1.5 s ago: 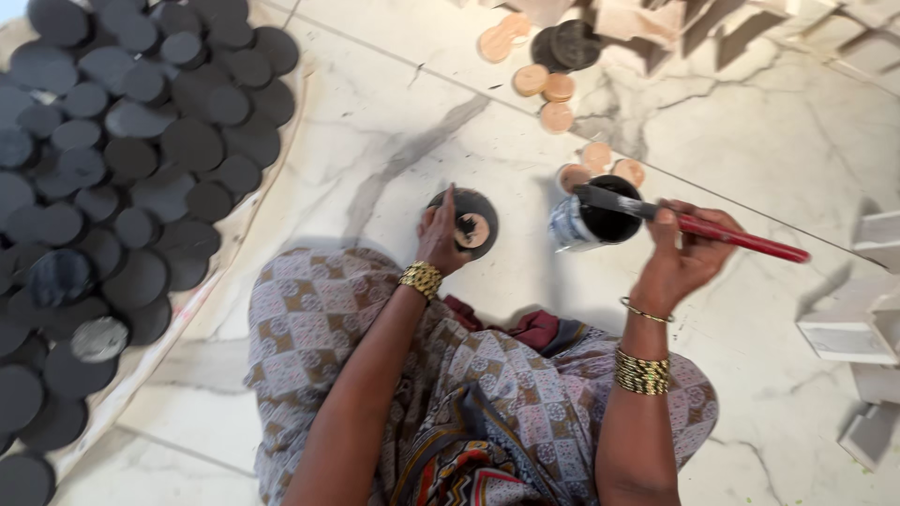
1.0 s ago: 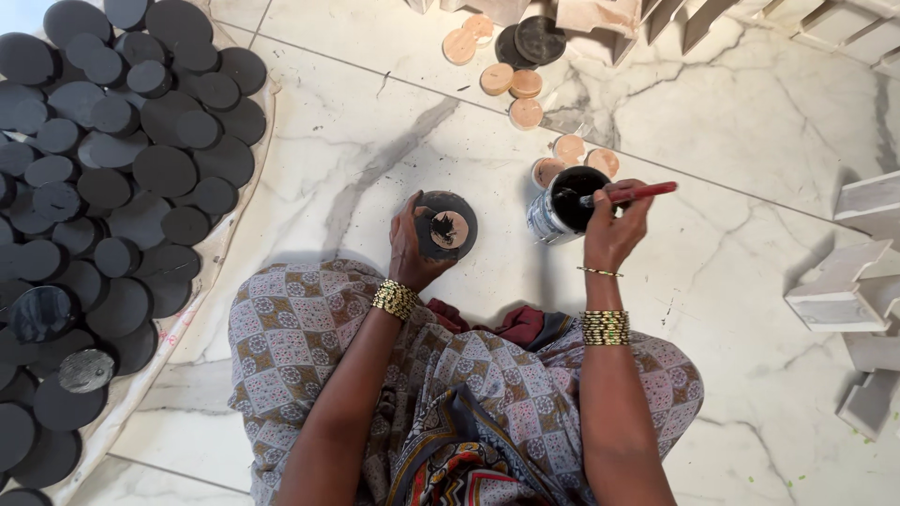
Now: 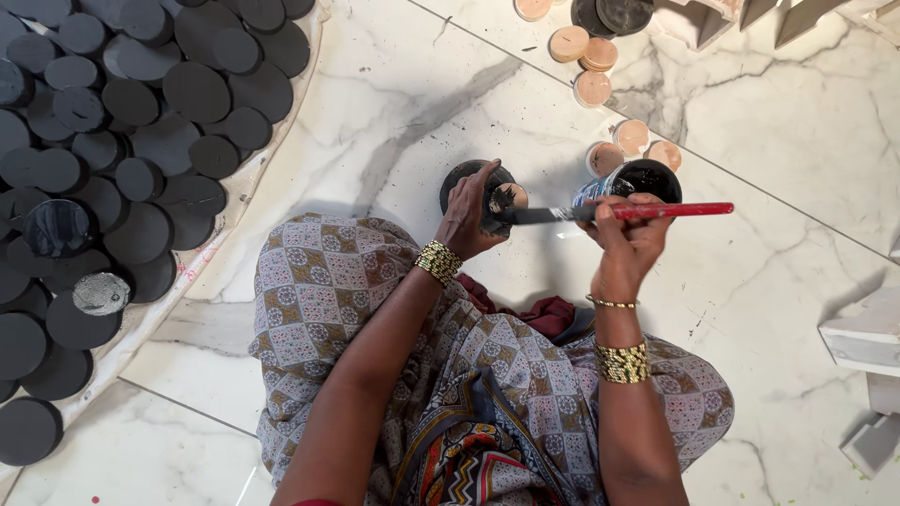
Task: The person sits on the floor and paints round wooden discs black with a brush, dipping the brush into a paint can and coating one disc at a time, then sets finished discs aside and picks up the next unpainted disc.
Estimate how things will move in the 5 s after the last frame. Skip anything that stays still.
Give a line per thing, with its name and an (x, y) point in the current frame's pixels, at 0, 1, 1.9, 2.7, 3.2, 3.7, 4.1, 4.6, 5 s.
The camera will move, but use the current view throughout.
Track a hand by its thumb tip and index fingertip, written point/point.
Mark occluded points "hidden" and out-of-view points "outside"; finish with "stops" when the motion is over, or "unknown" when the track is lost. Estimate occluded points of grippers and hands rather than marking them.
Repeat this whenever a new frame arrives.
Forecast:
left hand: (505, 240)/(493, 162) (506, 242)/(485, 159) (502, 229)/(468, 153) (499, 233)/(470, 159) (496, 239)/(480, 166) (497, 231)/(467, 159) (496, 228)/(463, 159) (498, 231)/(465, 158) (499, 233)/(472, 162)
right hand: (606, 206)/(638, 196) (601, 207)/(633, 200) (603, 207)/(633, 201) (603, 204)/(641, 198) (587, 210)/(622, 199) (599, 208)/(633, 203) stops

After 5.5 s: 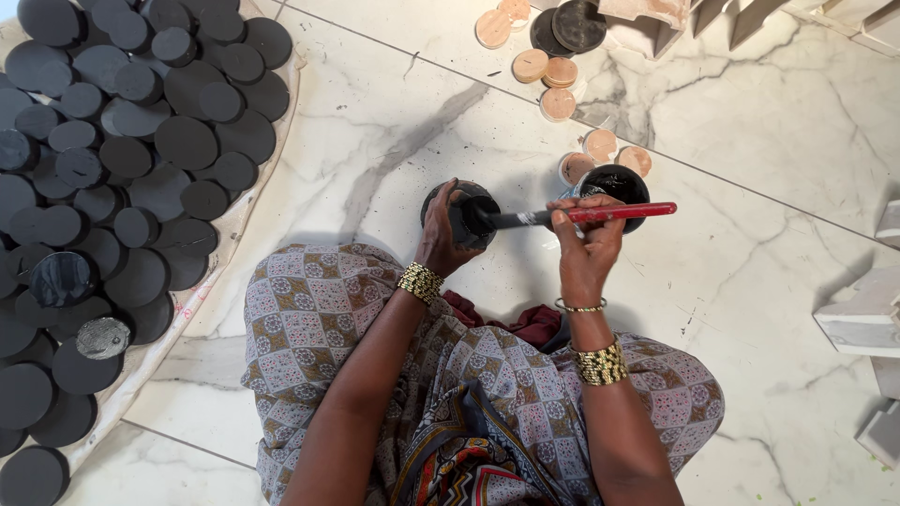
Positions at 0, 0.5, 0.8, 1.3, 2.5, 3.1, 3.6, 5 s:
red-handled paintbrush: (578, 215) (561, 225) (565, 223) (581, 220) (585, 216) (629, 218) (626, 219) (600, 207)
small wooden disc with black paint: (478, 214) (479, 215) (478, 214) (477, 213) (477, 218) (457, 222) hidden (470, 217)
left hand: (487, 249)/(450, 183) (485, 247)/(455, 182) (485, 247)/(454, 182) (485, 245)/(453, 181) (482, 251)/(449, 181) (445, 221)/(433, 167) (441, 231)/(499, 194) (466, 237)/(428, 170)
right hand: (555, 213)/(584, 201) (535, 229)/(560, 215) (541, 226)/(569, 212) (554, 219)/(585, 210) (566, 212)/(597, 202) (606, 211)/(643, 207) (606, 214)/(643, 206) (584, 205)/(617, 197)

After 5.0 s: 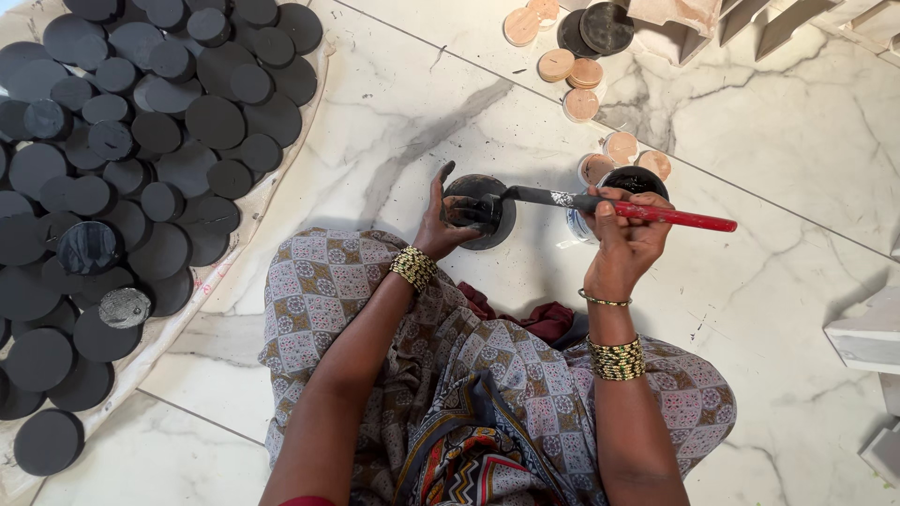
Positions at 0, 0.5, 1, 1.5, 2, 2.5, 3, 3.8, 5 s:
red-handled paintbrush: (619, 208) (598, 225) (573, 234) (520, 254) (524, 247) (577, 243) (589, 252) (588, 241) (626, 227)
small wooden disc with black paint: (485, 212) (468, 201) (466, 198) (458, 193) (462, 196) (462, 184) (467, 195) (464, 189) (488, 215)
left hand: (480, 232)/(447, 163) (455, 196)/(431, 188) (452, 189)/(441, 188) (445, 184)/(430, 193) (451, 191)/(421, 196) (433, 180)/(463, 194) (434, 192)/(454, 206) (433, 188)/(452, 194) (476, 233)/(444, 168)
right hand: (602, 205)/(636, 199) (582, 223)/(617, 217) (550, 233)/(581, 227) (504, 255)/(520, 250) (512, 253)/(532, 250) (549, 234)/(574, 230) (567, 245)/(600, 242) (569, 239)/(603, 234) (605, 224)/(643, 224)

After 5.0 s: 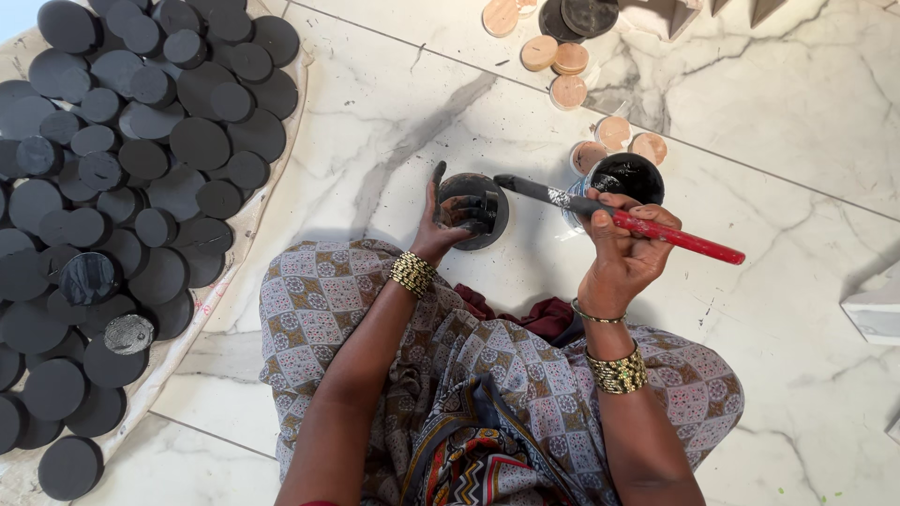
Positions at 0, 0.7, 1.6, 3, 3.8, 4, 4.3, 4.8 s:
red-handled paintbrush: (619, 218) (619, 221) (556, 211) (557, 240) (560, 238) (561, 218) (537, 243) (592, 227)
left hand: (473, 232)/(436, 168) (488, 252)/(449, 165) (402, 178)/(433, 177) (440, 182)/(438, 189) (443, 185)/(440, 192) (446, 185)/(442, 192) (440, 183)/(435, 190) (439, 182)/(442, 181)
right hand: (597, 216)/(637, 214) (591, 213)/(627, 208) (532, 212)/(557, 201) (539, 247)/(554, 235) (539, 240)/(555, 229) (543, 218)/(562, 211) (511, 247)/(526, 236) (566, 229)/(591, 221)

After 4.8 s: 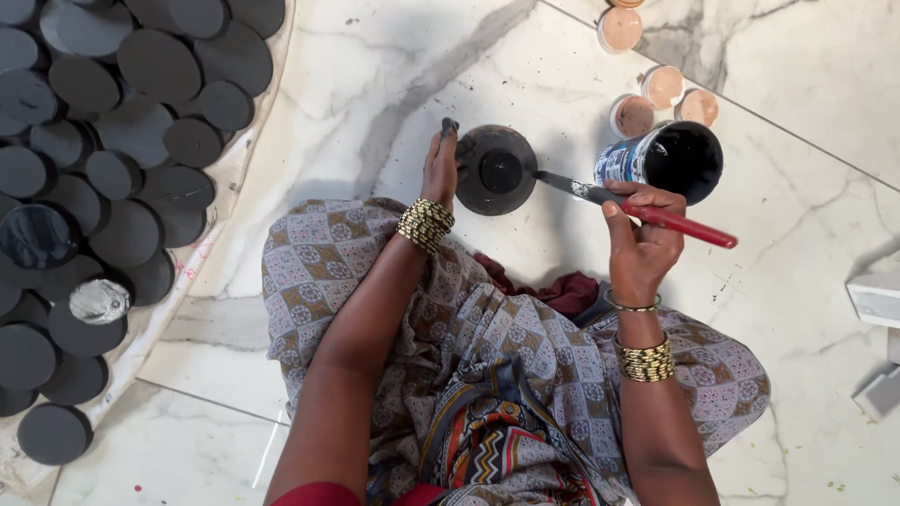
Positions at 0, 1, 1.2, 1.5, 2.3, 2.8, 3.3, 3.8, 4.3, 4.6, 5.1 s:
red-handled paintbrush: (634, 208) (622, 200) (605, 203) (659, 205) (638, 217) (632, 231) (633, 200) (651, 230) (665, 227) (667, 201) (647, 209)
small wooden disc with black paint: (499, 170) (499, 170) (499, 170) (500, 172) (500, 148) (489, 136) (489, 131) (510, 154) (512, 148) (511, 150) (497, 142)
left hand: (450, 127)/(449, 123) (450, 132)/(437, 131) (460, 139)/(451, 117) (486, 205)/(499, 124) (462, 143)/(482, 146) (449, 128)/(465, 155) (471, 146)/(459, 95) (498, 188)/(473, 96) (493, 169)/(463, 101) (484, 156)/(477, 115) (467, 149)/(471, 111)
right hand: (604, 207)/(635, 202) (600, 190)/(633, 189) (586, 194)/(618, 190) (635, 197)/(673, 196) (610, 209)/(652, 210) (595, 224)/(629, 222) (629, 198)/(657, 192) (615, 222)/(654, 216) (625, 223)/(668, 217) (647, 194)/(691, 196) (626, 200)/(665, 203)

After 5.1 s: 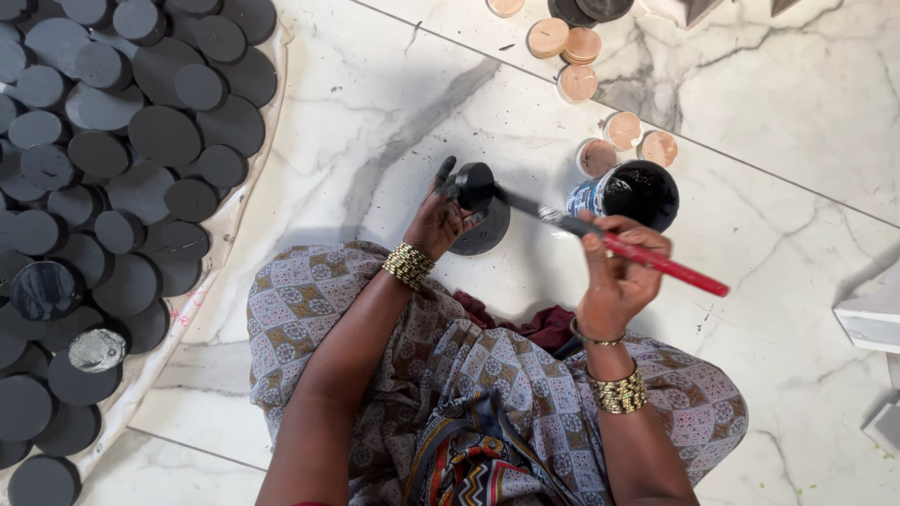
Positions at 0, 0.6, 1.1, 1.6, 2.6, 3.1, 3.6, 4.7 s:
red-handled paintbrush: (609, 240) (590, 220) (655, 283) (633, 383) (617, 252) (521, 247) (582, 226) (760, 252)
small wooden disc with black paint: (474, 186) (465, 171) (498, 216) (538, 226) (264, 221) (80, 326) hidden hidden
left hand: (448, 194)/(452, 160) (446, 183)/(422, 155) (504, 261)/(479, 181) (526, 278)/(535, 212) (301, 254)/(166, 235) (110, 323)/outside (37, 341)/(59, 291) (532, 38)/(546, 12)
right hand: (589, 233)/(625, 234) (599, 219)/(616, 219) (673, 286)/(694, 291) (602, 359)/(650, 380) (659, 250)/(684, 226) (532, 277)/(550, 233) (615, 248)/(611, 209) (766, 250)/(799, 260)

